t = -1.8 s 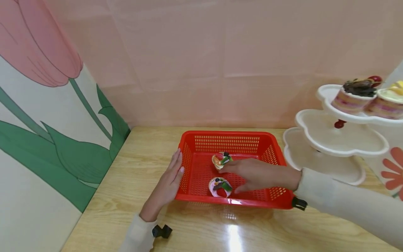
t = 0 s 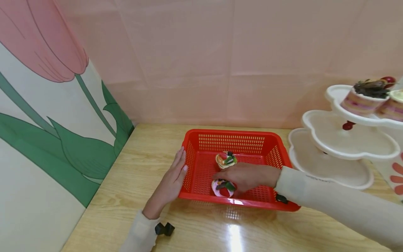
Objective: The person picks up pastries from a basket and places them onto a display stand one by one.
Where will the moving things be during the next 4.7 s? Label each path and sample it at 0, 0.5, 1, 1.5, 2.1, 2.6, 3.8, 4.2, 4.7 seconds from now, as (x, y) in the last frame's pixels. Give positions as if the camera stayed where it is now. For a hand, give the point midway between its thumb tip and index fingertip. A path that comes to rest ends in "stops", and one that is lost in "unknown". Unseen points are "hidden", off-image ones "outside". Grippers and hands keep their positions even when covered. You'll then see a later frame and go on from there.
pink-frosted cupcake with strawberry: (224, 188) (224, 187) (224, 181) (229, 169) (245, 164) (264, 163) (324, 157) (336, 151) (344, 143)
right hand: (229, 190) (230, 189) (231, 183) (236, 172) (252, 166) (270, 165) (332, 160) (344, 154) (352, 144)

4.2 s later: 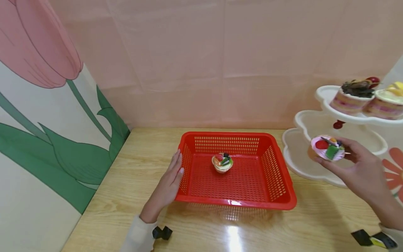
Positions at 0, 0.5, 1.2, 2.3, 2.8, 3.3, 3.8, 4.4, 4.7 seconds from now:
pink-frosted cupcake with strawberry: (327, 149) (334, 141) (335, 134) (329, 135) stops
right hand: (335, 152) (342, 142) (343, 135) (337, 137) (335, 136) (335, 136) (346, 140) (340, 148) (312, 156)

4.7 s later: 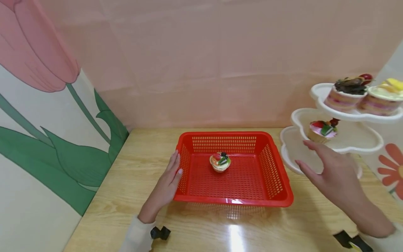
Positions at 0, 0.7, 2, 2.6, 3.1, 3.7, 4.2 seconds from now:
right hand: (307, 154) (257, 165) (228, 156) (228, 158) (228, 159) (228, 162) (227, 164)

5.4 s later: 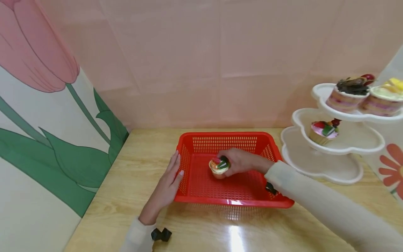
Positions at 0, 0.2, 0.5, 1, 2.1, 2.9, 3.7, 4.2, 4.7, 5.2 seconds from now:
cream-frosted cupcake with mixed fruit: (219, 167) (219, 165) (220, 157) (227, 153) (242, 146) (270, 148) (309, 157) (338, 159) (366, 155) (377, 146)
right hand: (227, 168) (227, 165) (227, 158) (234, 154) (248, 148) (276, 149) (318, 159) (345, 159) (373, 156) (386, 146)

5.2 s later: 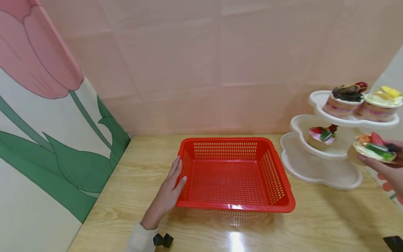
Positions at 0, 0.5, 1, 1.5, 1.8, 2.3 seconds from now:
cream-frosted cupcake with mixed fruit: (372, 150) (367, 144) (363, 141) (361, 140) (359, 140) hidden
right hand: (381, 150) (374, 145) (371, 143) (368, 136) (364, 136) unknown

